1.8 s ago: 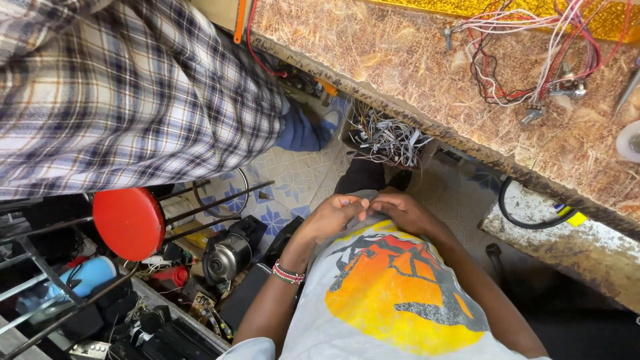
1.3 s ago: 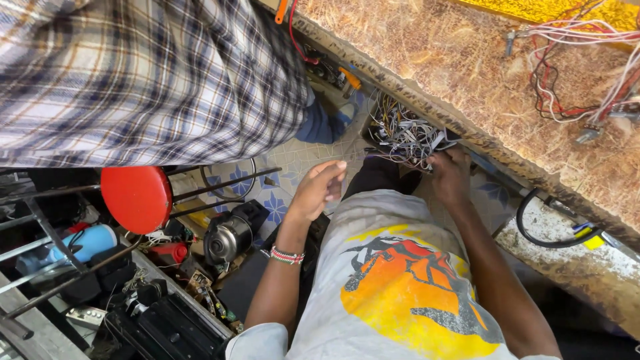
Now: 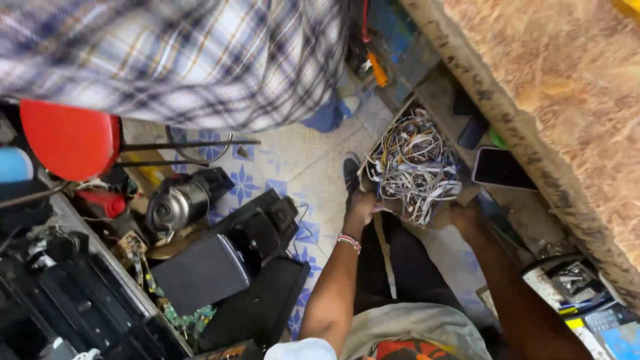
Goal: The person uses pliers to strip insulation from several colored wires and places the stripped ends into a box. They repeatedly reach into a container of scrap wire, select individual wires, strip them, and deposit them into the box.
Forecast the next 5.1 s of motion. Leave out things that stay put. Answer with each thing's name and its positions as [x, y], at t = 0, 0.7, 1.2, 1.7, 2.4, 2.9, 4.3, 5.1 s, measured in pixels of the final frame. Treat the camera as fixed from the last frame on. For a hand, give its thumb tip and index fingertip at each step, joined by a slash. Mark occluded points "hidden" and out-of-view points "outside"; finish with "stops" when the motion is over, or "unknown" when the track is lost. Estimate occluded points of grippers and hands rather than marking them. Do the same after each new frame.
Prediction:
cardboard box of scrap wires: [415, 165] [356, 206] [356, 198] [348, 195] stops
black plastic bag: hidden [398, 179] [398, 179] [370, 183] [346, 205] [305, 197] stops
left hand: [376, 196]/[370, 188] [342, 248]/[342, 250] [343, 238]/[345, 237] [350, 222]/[355, 225] [353, 198]/[343, 186] [352, 201]/[339, 188] [341, 197]/[334, 187] [333, 218]/[335, 215]
right hand: [454, 201]/[459, 198] [385, 228]/[390, 234] [373, 207]/[374, 202] [355, 208]/[353, 198] [345, 239]/[350, 236] [358, 182]/[358, 175] unknown

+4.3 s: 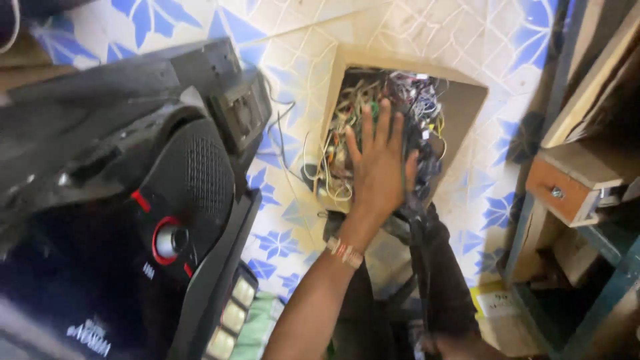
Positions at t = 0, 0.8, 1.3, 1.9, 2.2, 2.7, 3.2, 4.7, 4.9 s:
black plastic bag: [420, 175] [420, 175] [420, 175] [420, 175] [420, 175] [377, 170] [386, 188] [343, 189] [338, 194]
black cable with plug: hidden [486, 288] [475, 295] [457, 305] [432, 322] hidden hidden hidden hidden
black two-core power cord: hidden hidden hidden hidden hidden hidden [422, 114] [459, 190] [469, 257]
left hand: [413, 152]/[401, 115] [477, 291]/[482, 280] [464, 299]/[470, 284] [445, 303]/[456, 296] [423, 309]/[432, 308] [378, 200]/[352, 173] [362, 178]/[344, 172] [407, 204]/[385, 163] [391, 193]/[363, 159]

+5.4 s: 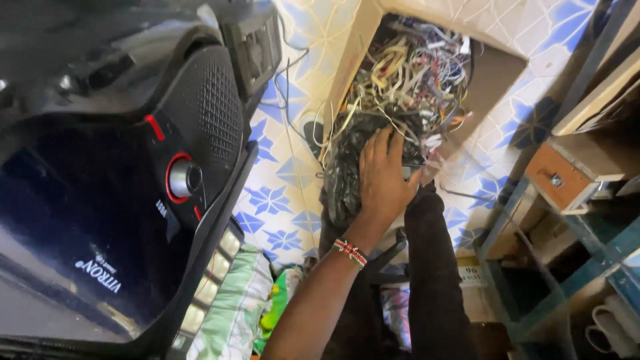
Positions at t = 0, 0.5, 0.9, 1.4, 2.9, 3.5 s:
black plastic bag: [362, 160] [394, 160] stops
black two-core power cord: [506, 269] [518, 304] [556, 140] [458, 189] [438, 216] outside
blue and brown wire pair: hidden hidden [452, 347] [446, 286] [463, 304] outside
left hand: [420, 169]/[401, 129] [440, 270]/[452, 232] [436, 301]/[444, 293] [417, 249]/[425, 224] [437, 295]/[464, 282] outside

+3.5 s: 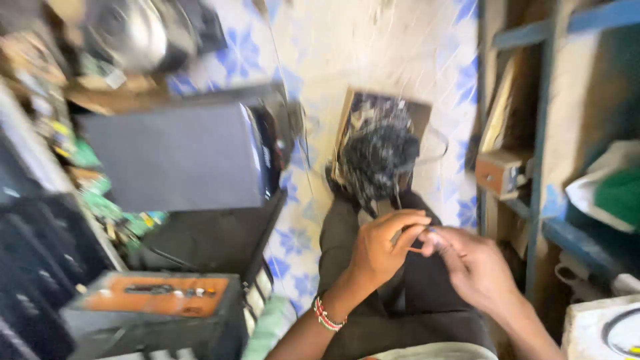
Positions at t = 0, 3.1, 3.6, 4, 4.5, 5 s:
blue and brown wire pair: [425, 240] hidden hidden hidden [442, 217] [444, 244]
left hand: [418, 226]/[426, 220] [463, 278]/[464, 241] outside/[497, 321] [469, 332]/[463, 296] [440, 309]/[444, 262] [422, 244]/[441, 235]

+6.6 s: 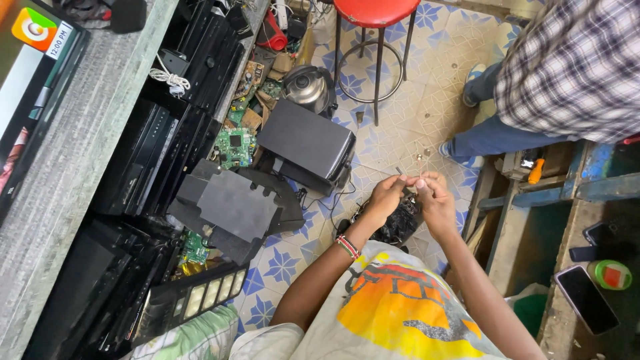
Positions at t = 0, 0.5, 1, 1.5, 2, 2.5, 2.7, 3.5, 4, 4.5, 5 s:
black two-core power cord: [402, 177] [395, 178] [346, 175] [337, 187] [430, 228] [409, 225] [395, 217] [413, 208] [398, 219] stops
blue and brown wire pair: [418, 177] [401, 183] [409, 234] [447, 268] [481, 232] [464, 215] [401, 201] [421, 194] [407, 199] stops
dark green-handled pliers: hidden hidden hidden hidden hidden outside outside [504, 287] [415, 241] stops
left hand: [404, 176]/[412, 178] [394, 168]/[399, 166] [342, 175]/[344, 167] [314, 177]/[320, 173] [451, 237]/[464, 234] [414, 223]/[416, 233] [401, 208]/[402, 218] [420, 203]/[420, 210] [404, 213]/[412, 218] [407, 216]/[413, 223] [406, 219]/[411, 226]
right hand: [417, 182]/[408, 180] [408, 178]/[402, 187] [457, 263]/[453, 281] [548, 316]/[546, 333] [524, 228]/[518, 246] [543, 244]/[554, 238] outside [489, 294]/[490, 302] [415, 258]/[420, 256] [419, 255]/[424, 254] [420, 258]/[427, 257]

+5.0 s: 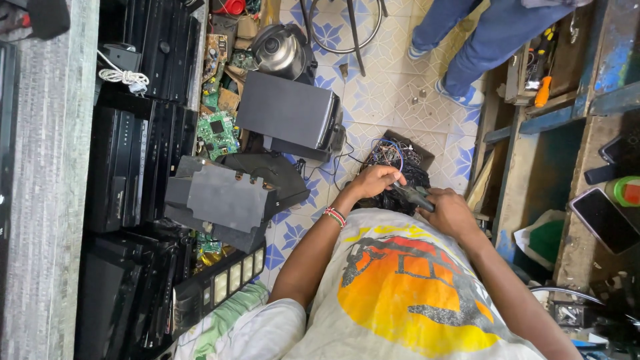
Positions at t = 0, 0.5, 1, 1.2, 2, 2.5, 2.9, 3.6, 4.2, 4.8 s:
black two-core power cord: [392, 181] [392, 181] [393, 183] [392, 182] [391, 186] [387, 179] hidden hidden hidden [424, 149]
blue and brown wire pair: [399, 153] [401, 154] [402, 157] [401, 155] [403, 160] [400, 152] [517, 143] outside outside hidden
dark green-handled pliers: [414, 195] [413, 196] [414, 197] [415, 194] [415, 199] [463, 205] outside outside outside [604, 236]
left hand: [399, 174]/[406, 181] [400, 173]/[406, 182] [401, 177]/[408, 186] [402, 175]/[407, 184] [400, 176]/[405, 186] [399, 168]/[405, 175] [504, 177]/[508, 186] outside outside [414, 166]/[418, 170]
right hand: [420, 211]/[428, 208] [417, 209]/[426, 202] [421, 209]/[421, 194] [427, 205]/[423, 188] [423, 211]/[427, 204] [450, 215]/[454, 218] outside outside outside [618, 253]/[612, 241]

